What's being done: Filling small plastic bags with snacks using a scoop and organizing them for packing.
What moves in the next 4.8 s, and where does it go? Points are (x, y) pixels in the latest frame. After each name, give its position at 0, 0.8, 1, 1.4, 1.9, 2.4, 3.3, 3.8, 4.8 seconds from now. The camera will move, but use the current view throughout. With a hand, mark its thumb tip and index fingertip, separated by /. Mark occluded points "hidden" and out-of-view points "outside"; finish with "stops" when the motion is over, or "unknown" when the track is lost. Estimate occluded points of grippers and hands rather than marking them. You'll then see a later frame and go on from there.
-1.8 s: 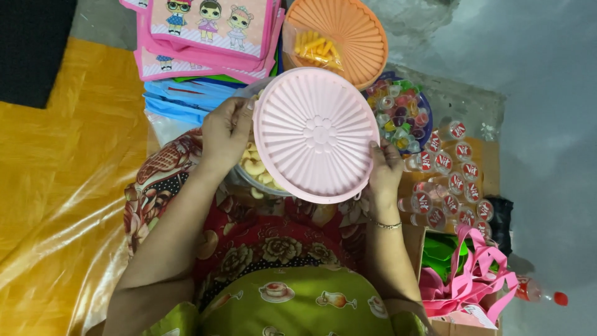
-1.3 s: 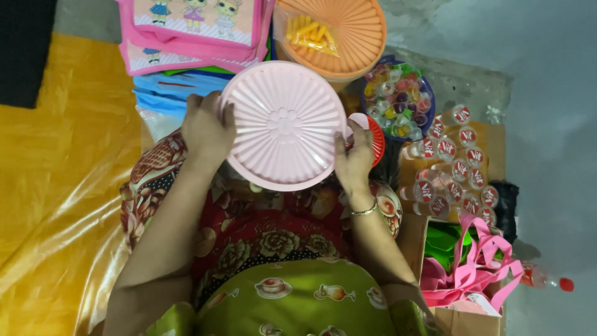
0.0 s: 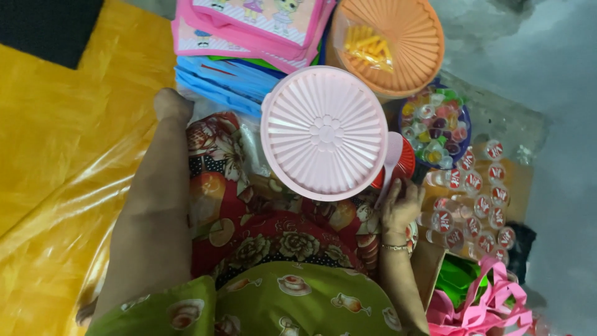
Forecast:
pink plastic scoop: (391, 159) (414, 158) (439, 162) (400, 179) (346, 186) (336, 194) (335, 186) (367, 171) (327, 182)
small clear plastic bag: hidden (189, 75) (240, 119) (326, 212) (327, 215) (324, 213) (323, 221) (335, 205) (317, 205)
left hand: (184, 101)/(177, 103) (162, 75)/(152, 74) (207, 106)/(207, 102) (316, 190)/(327, 186) (320, 198)/(322, 195) (313, 185)/(312, 198) (316, 192)/(312, 204) (321, 181)/(329, 171) (321, 190)/(317, 187)
right hand: (397, 182)/(403, 179) (404, 179)/(413, 178) (414, 176)/(428, 181) (376, 196)/(375, 165) (328, 206)/(342, 212) (332, 199)/(343, 195) (343, 202)/(344, 210) (343, 199)/(350, 203) (313, 198)/(324, 197)

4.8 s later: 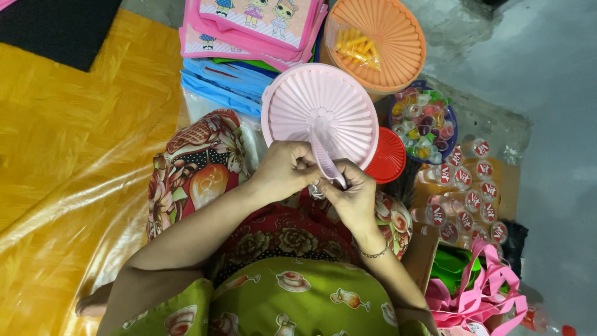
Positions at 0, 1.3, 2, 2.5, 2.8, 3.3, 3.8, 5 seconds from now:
round pink ribbed lid: (320, 121) (320, 121) (320, 121) (320, 121) (320, 121) (319, 126) (352, 117) (417, 143)
pink plastic scoop: (326, 162) (366, 158) (337, 155) (324, 180) (295, 189) (367, 124) (433, 123) (402, 132)
small clear plastic bag: (317, 185) (328, 162) (324, 177) (315, 152) (316, 159) (257, 139) (266, 134) (265, 134)
left hand: (320, 170)/(316, 168) (312, 165)/(302, 172) (332, 206)/(328, 138) (322, 183)/(326, 143) (325, 177)/(319, 148) (281, 165)/(257, 119) (279, 157)/(267, 116) (280, 146)/(259, 109)
right hand: (313, 178)/(323, 177) (357, 159)/(356, 162) (334, 175)/(331, 175) (321, 185)/(330, 174) (313, 187)/(318, 183) (371, 141)/(379, 138) (415, 135)/(415, 137) (419, 159)/(419, 150)

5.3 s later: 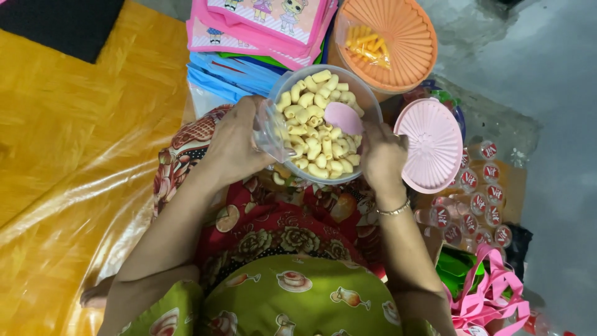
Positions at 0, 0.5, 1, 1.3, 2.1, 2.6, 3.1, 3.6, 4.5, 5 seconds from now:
pink plastic scoop: (346, 119) (334, 143) (375, 133) (373, 138) (368, 141) (362, 135) (360, 138) (385, 119) (352, 131) (337, 132)
small clear plastic bag: (271, 133) (284, 137) (320, 135) (334, 141) (352, 143) (350, 137) (353, 136) (349, 126) (295, 99) (301, 111)
left hand: (287, 147)/(265, 105) (299, 150)/(282, 110) (315, 153)/(315, 109) (329, 154)/(331, 116) (352, 159)/(351, 119) (352, 148)/(350, 110) (357, 143)/(355, 113) (347, 137)/(345, 98) (313, 114)/(290, 74) (313, 129)/(303, 90)
right hand: (364, 137)/(363, 126) (352, 151)/(349, 146) (400, 146)/(395, 139) (408, 146)/(402, 140) (395, 142)/(391, 137) (379, 139)/(380, 140) (375, 149)/(377, 145) (408, 136)/(404, 134) (369, 138)/(370, 134) (352, 136)/(350, 134)

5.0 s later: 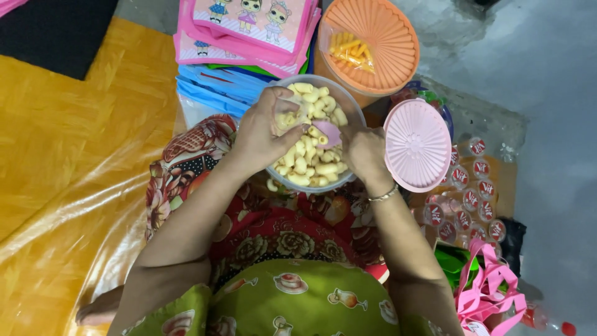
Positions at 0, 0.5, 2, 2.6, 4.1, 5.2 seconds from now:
pink plastic scoop: (327, 134) (329, 148) (363, 115) (345, 113) (381, 142) (375, 145)
small clear plastic bag: (290, 115) (291, 117) (331, 127) (341, 130) (338, 140) (340, 154)
left hand: (302, 132)/(290, 94) (303, 134)/(293, 99) (338, 151)/(329, 104) (359, 140)/(340, 88) (335, 157)/(340, 119) (332, 160)/(347, 144)
right hand: (343, 137)/(340, 135) (340, 145)/(338, 144) (382, 118)/(378, 111) (347, 132)/(356, 124) (396, 142)/(390, 133) (378, 151)/(375, 144)

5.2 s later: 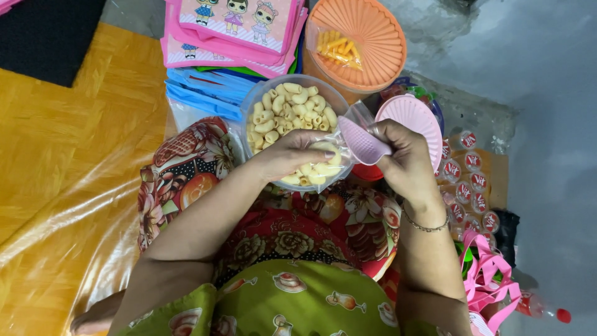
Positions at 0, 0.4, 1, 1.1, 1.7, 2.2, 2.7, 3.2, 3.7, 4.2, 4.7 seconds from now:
pink plastic scoop: (364, 142) (332, 141) (349, 116) (350, 125) (332, 143) (318, 140) (318, 143) (308, 136) (304, 135) (310, 145) (312, 148)
small clear plastic bag: (331, 152) (324, 157) (279, 109) (278, 108) (289, 114) (291, 116) stops
left hand: (324, 158)/(339, 142) (336, 173)/(320, 92) (296, 127)/(269, 73) (296, 130)/(268, 72) (302, 137)/(284, 84) (302, 138)/(286, 87) (304, 137)/(289, 91) (304, 138)/(291, 91) (303, 135)/(289, 90) (302, 139)/(291, 93) (299, 141)/(292, 94)
right hand: (367, 148)/(364, 140) (345, 149)/(345, 140) (363, 132)/(369, 123) (366, 133)/(371, 128) (349, 145)/(346, 144) (331, 141)/(329, 139) (332, 144)/(331, 142) (321, 138)/(320, 133) (316, 133)/(316, 131) (318, 136)/(318, 137) (320, 144)/(318, 145)

